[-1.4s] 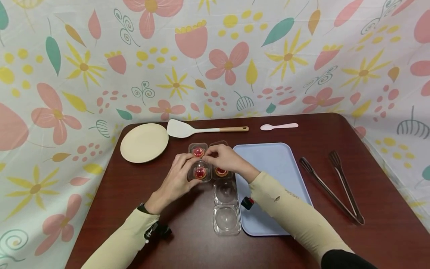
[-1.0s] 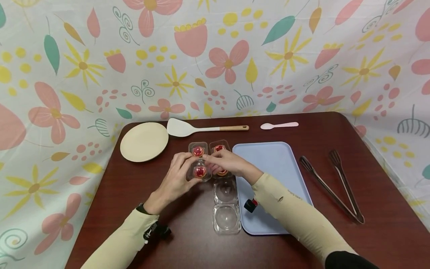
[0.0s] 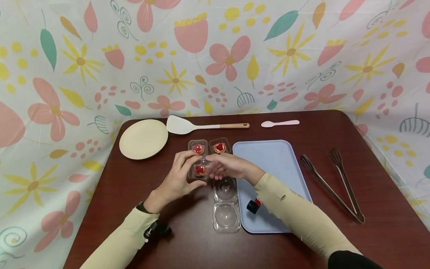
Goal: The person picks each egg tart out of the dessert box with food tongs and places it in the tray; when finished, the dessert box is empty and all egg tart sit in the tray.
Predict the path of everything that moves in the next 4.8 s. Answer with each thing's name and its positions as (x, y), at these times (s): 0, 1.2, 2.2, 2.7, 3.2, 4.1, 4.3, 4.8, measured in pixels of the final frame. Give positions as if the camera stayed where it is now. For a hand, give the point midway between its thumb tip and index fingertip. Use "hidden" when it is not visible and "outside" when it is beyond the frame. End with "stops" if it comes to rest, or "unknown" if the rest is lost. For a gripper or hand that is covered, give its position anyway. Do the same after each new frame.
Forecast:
clear plastic dome lid: (200, 167) (200, 170) (201, 182) (201, 187) (201, 190) stops
left hand: (210, 171) (209, 169) (206, 183) (206, 187) (206, 190) stops
right hand: (213, 167) (215, 171) (212, 182) (211, 187) (211, 190) stops

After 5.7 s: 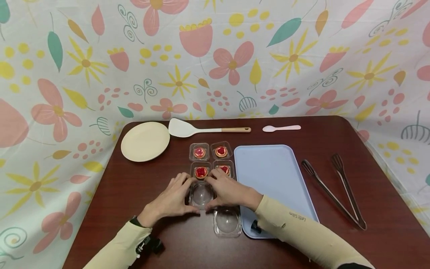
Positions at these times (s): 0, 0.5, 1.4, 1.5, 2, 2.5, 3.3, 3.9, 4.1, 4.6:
left hand: (206, 196) (203, 180) (201, 162) (200, 160) (201, 154) (201, 150) stops
right hand: (211, 194) (212, 174) (212, 154) (212, 152) (211, 146) stops

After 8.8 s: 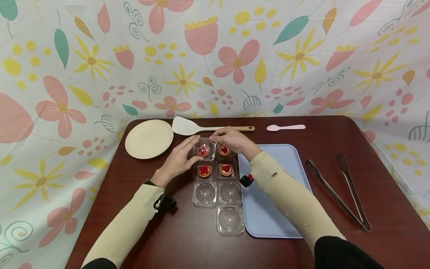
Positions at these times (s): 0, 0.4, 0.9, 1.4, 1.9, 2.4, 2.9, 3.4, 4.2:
clear plastic dome lid: (204, 148) (205, 147) (206, 148) (205, 150) (203, 158) (203, 169) (205, 189) (205, 204) (204, 216)
left hand: (208, 147) (209, 147) (210, 147) (209, 149) (212, 154) (214, 167) (212, 189) (211, 204) (208, 216)
right hand: (217, 140) (218, 142) (217, 149) (218, 150) (219, 157) (220, 169) (217, 190) (217, 205) (214, 216)

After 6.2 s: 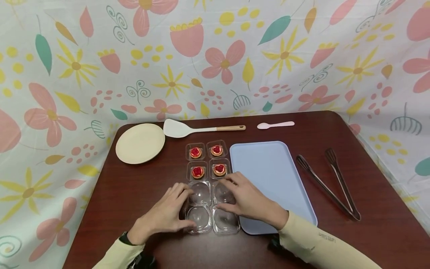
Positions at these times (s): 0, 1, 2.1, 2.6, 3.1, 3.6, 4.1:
metal food tongs: (333, 186) (333, 186) (333, 186) (332, 185) (331, 181) (313, 170) (283, 163)
left hand: (203, 209) (217, 177) (223, 170) stops
right hand: (225, 194) (294, 160) (333, 174) (333, 180) (333, 174) (312, 163) (282, 163)

